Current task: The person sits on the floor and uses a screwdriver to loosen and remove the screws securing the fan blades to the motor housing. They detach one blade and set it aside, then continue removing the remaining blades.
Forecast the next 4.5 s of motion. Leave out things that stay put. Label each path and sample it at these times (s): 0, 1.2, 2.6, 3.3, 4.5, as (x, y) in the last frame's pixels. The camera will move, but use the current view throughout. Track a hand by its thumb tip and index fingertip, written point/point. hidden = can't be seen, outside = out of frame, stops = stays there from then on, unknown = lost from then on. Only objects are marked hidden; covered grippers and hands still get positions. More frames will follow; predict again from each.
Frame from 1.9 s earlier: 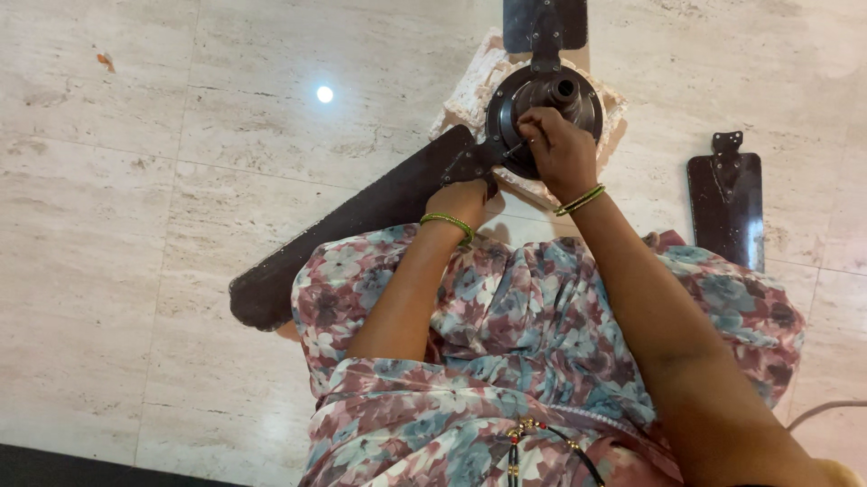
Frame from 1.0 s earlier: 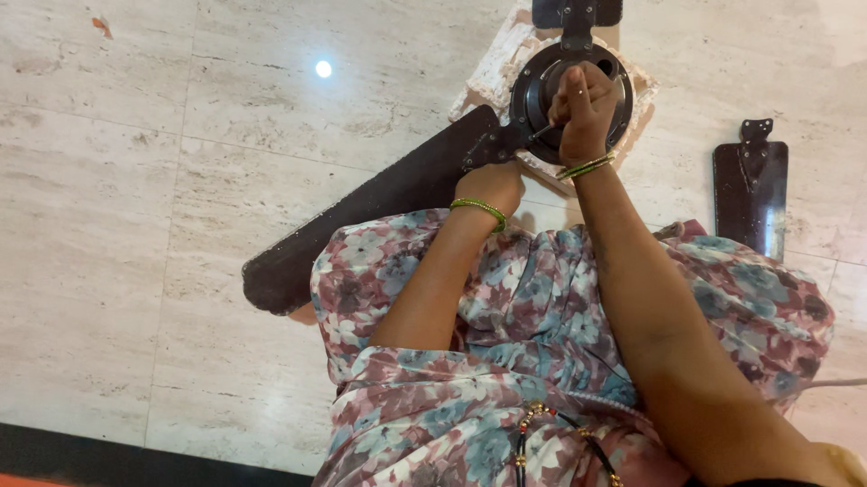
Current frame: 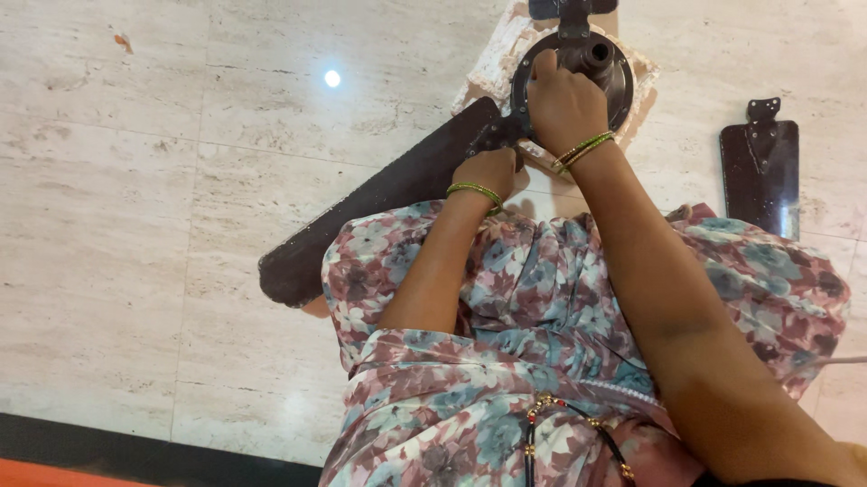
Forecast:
left hand: (518, 169)/(514, 169) (546, 110)/(543, 88) (547, 106)/(543, 88) stops
right hand: (537, 81)/(546, 75) (551, 96)/(548, 77) (554, 102)/(550, 79) (546, 105)/(540, 86) (546, 105)/(538, 83)

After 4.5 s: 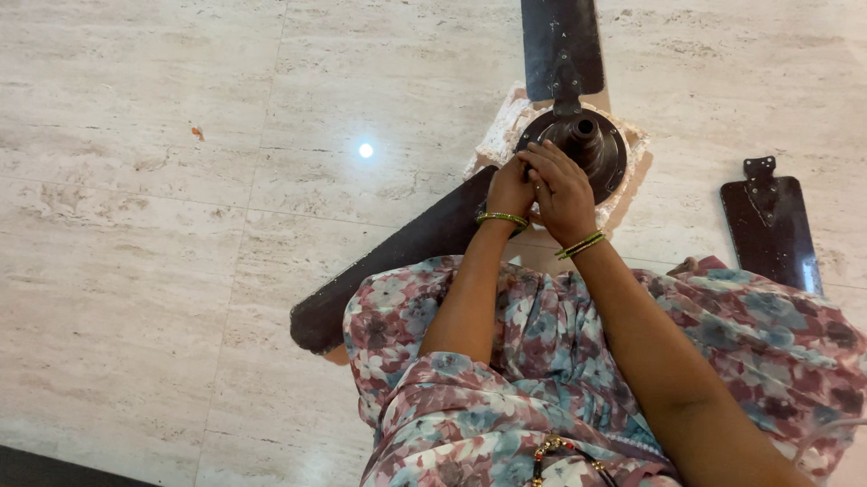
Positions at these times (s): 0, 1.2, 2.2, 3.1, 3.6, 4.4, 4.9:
left hand: (536, 169)/(532, 161) (538, 174)/(535, 159) (540, 169)/(538, 155) (539, 175)/(543, 171) (539, 175)/(541, 169) (543, 171)/(541, 161) (480, 172)/(474, 169)
right hand: (531, 171)/(524, 154) (537, 169)/(528, 153) (537, 169)/(527, 150) (527, 172)/(528, 149) (527, 176)/(527, 150) (529, 175)/(527, 152) (577, 161)/(591, 136)

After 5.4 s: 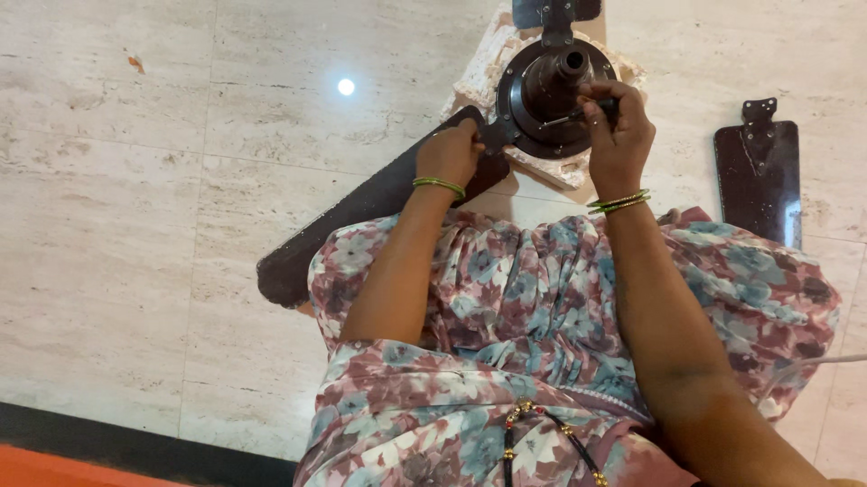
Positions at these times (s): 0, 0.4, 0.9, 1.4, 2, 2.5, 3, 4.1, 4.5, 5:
small black-handled screwdriver: (580, 115) (584, 108) (585, 105) (558, 100) (544, 101) (540, 101) (531, 100) (531, 100) (519, 109) (522, 110)
small metal screw: hidden hidden hidden (283, 110) (319, 74) (334, 69) (339, 68) hidden hidden hidden
left hand: (481, 144)/(471, 137) (524, 141)/(516, 126) (509, 120)/(499, 133) (279, 109)/(298, 120) (320, 72)/(331, 76) (336, 65)/(343, 72) (340, 66)/(346, 73) (353, 65)/(359, 75) stops
right hand: (590, 102)/(594, 86) (598, 94)/(606, 78) (596, 90)/(604, 75) (557, 91)/(568, 82) (546, 85)/(557, 78) (539, 84)/(551, 77) (537, 82)/(535, 71) (541, 63)/(532, 50) (525, 80)/(513, 70) (533, 71)/(534, 35)

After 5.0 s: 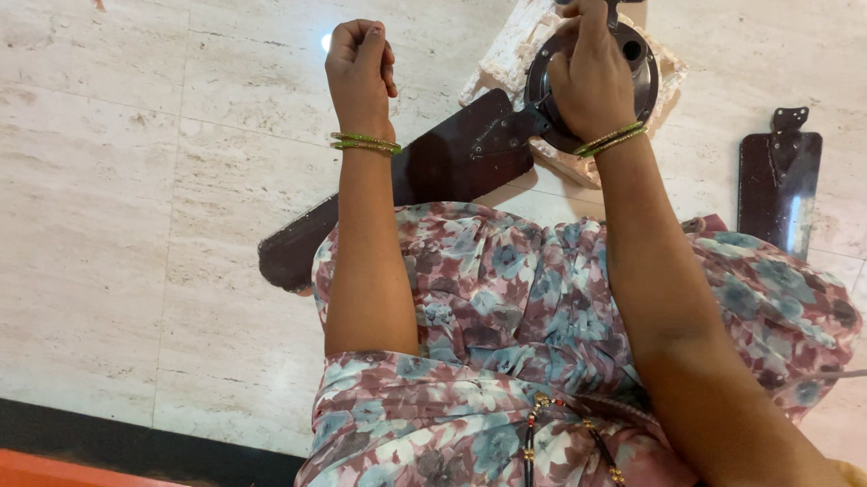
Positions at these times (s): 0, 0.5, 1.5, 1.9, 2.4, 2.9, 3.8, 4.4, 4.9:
small black-handled screwdriver: (547, 99) (565, 92) (558, 100) (559, 98) (558, 101) (547, 98) (551, 94) (545, 96) (533, 89)
right hand: (564, 58)/(572, 20) (570, 81)/(588, 79) (560, 87)/(574, 87) (565, 87)/(579, 85) (560, 88)/(574, 90) (550, 54)/(570, 41) (561, 75)/(557, 46) (553, 91)/(545, 76) (550, 74)/(542, 64)

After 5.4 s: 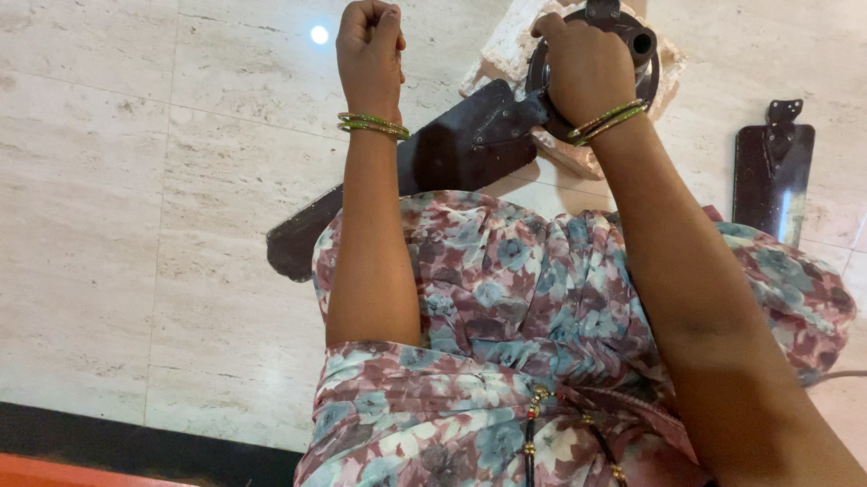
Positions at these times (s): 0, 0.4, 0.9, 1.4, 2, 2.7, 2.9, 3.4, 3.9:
small black-handled screwdriver: (536, 74) (536, 74) (537, 74) (552, 67) (576, 76) (570, 72) (568, 70) (563, 67) hidden
left hand: (393, 9)/(395, 23) (393, 10)/(395, 24) (396, 9)/(398, 23) (538, 98)/(535, 71) (568, 91)/(556, 68) (548, 79)/(546, 74) (547, 90)/(549, 77) (554, 78)/(553, 53) (548, 77)/(547, 55)
right hand: (552, 53)/(542, 36) (534, 64)/(552, 31) (557, 63)/(546, 58) (537, 46)/outside (566, 73)/(565, 51) (535, 78)/(534, 48) (547, 68)/(544, 33) (556, 73)/(559, 42) (556, 81)/(551, 41)

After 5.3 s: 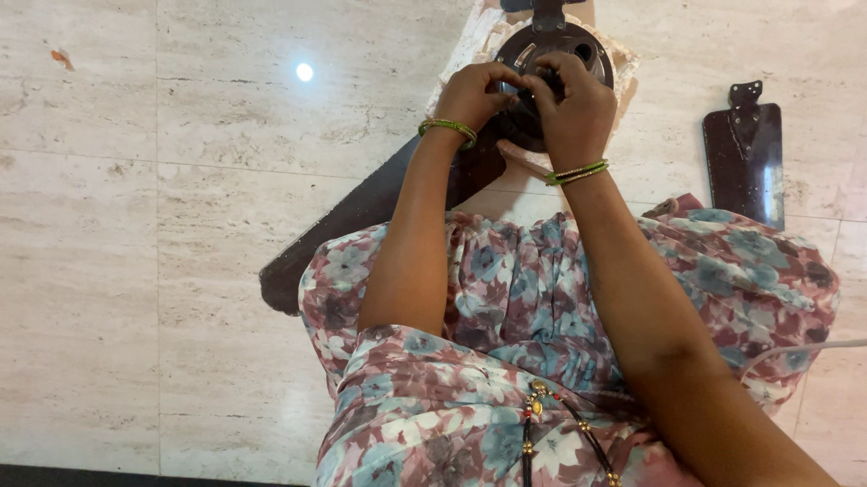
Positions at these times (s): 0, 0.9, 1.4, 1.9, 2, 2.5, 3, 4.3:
small black-handled screwdriver: (539, 84) (535, 87) (526, 88) (520, 87) (521, 85) (550, 83) (637, 154) (603, 137)
left hand: (514, 104)/(520, 82) (512, 106)/(518, 86) (518, 96)/(507, 86) (511, 93)/(506, 79) (517, 98)/(506, 84) (502, 112)/(498, 82) (489, 102)/(483, 92) (469, 108)/(457, 118)
right hand: (529, 75)/(545, 60) (528, 75)/(542, 62) (515, 85)/(514, 66) (507, 90)/(510, 61) (512, 86)/(513, 63) (558, 78)/(556, 56) (639, 149)/(639, 129) (608, 131)/(611, 111)

